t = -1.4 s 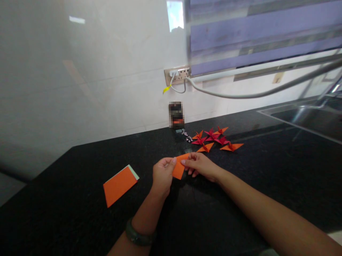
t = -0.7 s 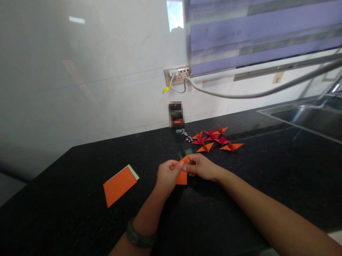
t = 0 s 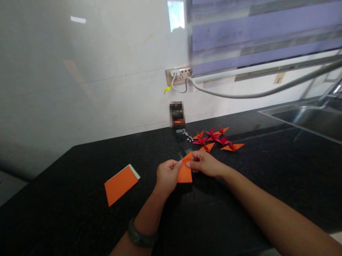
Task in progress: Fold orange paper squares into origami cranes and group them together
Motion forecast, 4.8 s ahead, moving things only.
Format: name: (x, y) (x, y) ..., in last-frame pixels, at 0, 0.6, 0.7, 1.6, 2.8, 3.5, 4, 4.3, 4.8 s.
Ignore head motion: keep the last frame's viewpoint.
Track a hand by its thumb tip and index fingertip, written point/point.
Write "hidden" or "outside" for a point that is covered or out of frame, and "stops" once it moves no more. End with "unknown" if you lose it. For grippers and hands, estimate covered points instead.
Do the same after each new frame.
left hand: (183, 162)/(182, 168) (186, 166)/(187, 168) (187, 167)/(188, 170) (187, 166)/(187, 168) (185, 163)/(181, 156) (183, 164)/(183, 163) (182, 162)/(183, 162) stops
right hand: (185, 164)/(192, 165) (185, 164)/(185, 159) (186, 165)/(187, 165) (193, 155)/(196, 158) (189, 154)/(187, 151) (187, 159)/(187, 160) (189, 163)/(181, 163) (190, 166)/(180, 164) (189, 170)/(179, 167)

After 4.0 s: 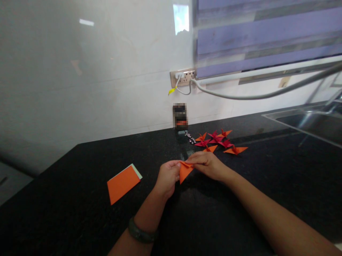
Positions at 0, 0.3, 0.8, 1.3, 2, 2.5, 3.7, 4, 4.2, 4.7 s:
folded orange origami paper: (185, 171) (183, 170) (181, 171) (180, 172) (180, 171) (180, 173) (182, 171) (181, 169) (184, 170) (188, 165)
left hand: (184, 163)/(186, 163) (184, 163)/(185, 164) (182, 162)/(183, 164) (183, 162)/(184, 164) (181, 160)/(183, 165) (184, 162)/(182, 166) (183, 161)/(182, 162) (180, 159)/(179, 160) (184, 161)/(184, 162) (186, 164)/(185, 167)
right hand: (191, 165)/(183, 164) (192, 167)/(182, 165) (191, 171)/(182, 168) (190, 171)/(182, 169) (190, 172)/(182, 170) (189, 175)/(182, 173) (192, 169)/(194, 171) (191, 163)/(192, 163) (185, 174)/(190, 174) (187, 161)/(192, 163)

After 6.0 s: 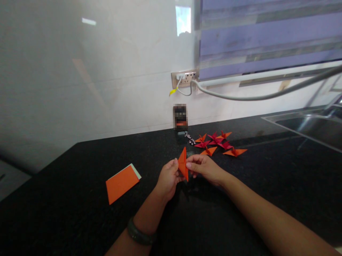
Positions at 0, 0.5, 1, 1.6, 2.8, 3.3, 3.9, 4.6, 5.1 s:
folded orange origami paper: (183, 164) (184, 164) (190, 164) (191, 170) (188, 165) (190, 168) (194, 170) (190, 162) (189, 159)
left hand: (179, 159)/(184, 164) (179, 159)/(185, 163) (183, 160)/(185, 172) (186, 162)/(191, 173) (184, 160)/(185, 169) (187, 165)/(187, 168) (188, 169)/(190, 177) (184, 163)/(185, 169) (184, 164)/(186, 170)
right hand: (186, 166)/(184, 166) (186, 166)/(185, 166) (187, 166)/(187, 165) (194, 168)/(190, 170) (195, 148)/(191, 164) (185, 163)/(189, 167) (187, 170)/(189, 169) (186, 163)/(188, 164) (186, 167)/(186, 166)

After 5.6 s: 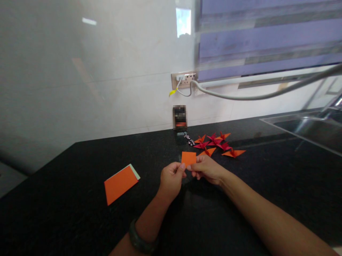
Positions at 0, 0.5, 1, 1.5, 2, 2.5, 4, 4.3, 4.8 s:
left hand: (184, 164)/(186, 171) (185, 164)/(187, 170) (187, 165)/(187, 172) (186, 163)/(186, 175) (177, 157)/(188, 167) (174, 156)/(185, 166) (186, 164)/(187, 166) (186, 164)/(187, 165) (183, 161)/(186, 165)
right hand: (187, 168)/(189, 169) (187, 163)/(187, 161) (193, 152)/(196, 160) (192, 152)/(194, 160) (190, 157)/(191, 163) (191, 154)/(191, 161) (191, 156)/(190, 158) (191, 156)/(190, 157) (191, 157)/(189, 161)

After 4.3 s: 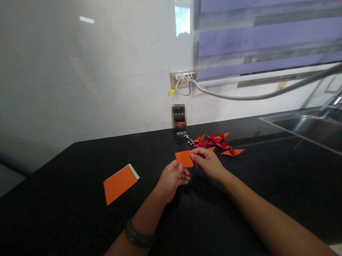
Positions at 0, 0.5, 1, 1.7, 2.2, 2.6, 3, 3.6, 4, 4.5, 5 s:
folded orange origami paper: (184, 159) (184, 159) (185, 159) (185, 167) (180, 159) (185, 162) (186, 165) (187, 168) (187, 167) (183, 163) (183, 164)
left hand: (185, 163)/(186, 165) (182, 160)/(185, 164) (184, 162)/(185, 166) (186, 165)/(187, 167) (180, 159)/(182, 159) (184, 161)/(184, 159) (182, 161)/(184, 161) (183, 161)/(185, 162) (181, 161)/(183, 162) (179, 159)/(179, 159) (179, 159)/(181, 160)
right hand: (190, 155)/(189, 156) (190, 156)/(188, 160) (192, 154)/(191, 154) (189, 160)/(183, 158) (187, 161)/(189, 157) (189, 159)/(188, 161) (188, 161)/(189, 163) (187, 163)/(181, 159) (187, 163)/(186, 158) (187, 162)/(189, 154) (188, 160)/(182, 157)

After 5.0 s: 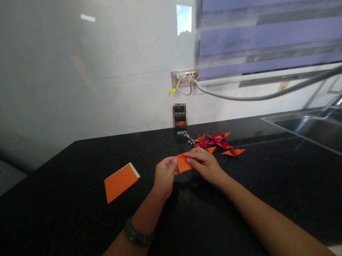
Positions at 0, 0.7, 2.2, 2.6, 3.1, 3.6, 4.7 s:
folded orange origami paper: (184, 163) (184, 168) (184, 169) (184, 170) (185, 167) (188, 167) (179, 159)
left hand: (179, 158)/(181, 159) (180, 161)/(182, 162) (182, 161)/(181, 164) (186, 164)/(184, 166) (183, 159)/(184, 164) (180, 157)/(185, 162) (177, 159)/(180, 161)
right hand: (189, 160)/(183, 156) (190, 167)/(181, 167) (182, 168)/(193, 169) (183, 169)/(193, 170) (184, 166)/(194, 168) (186, 166)/(191, 169) (187, 169)/(184, 162)

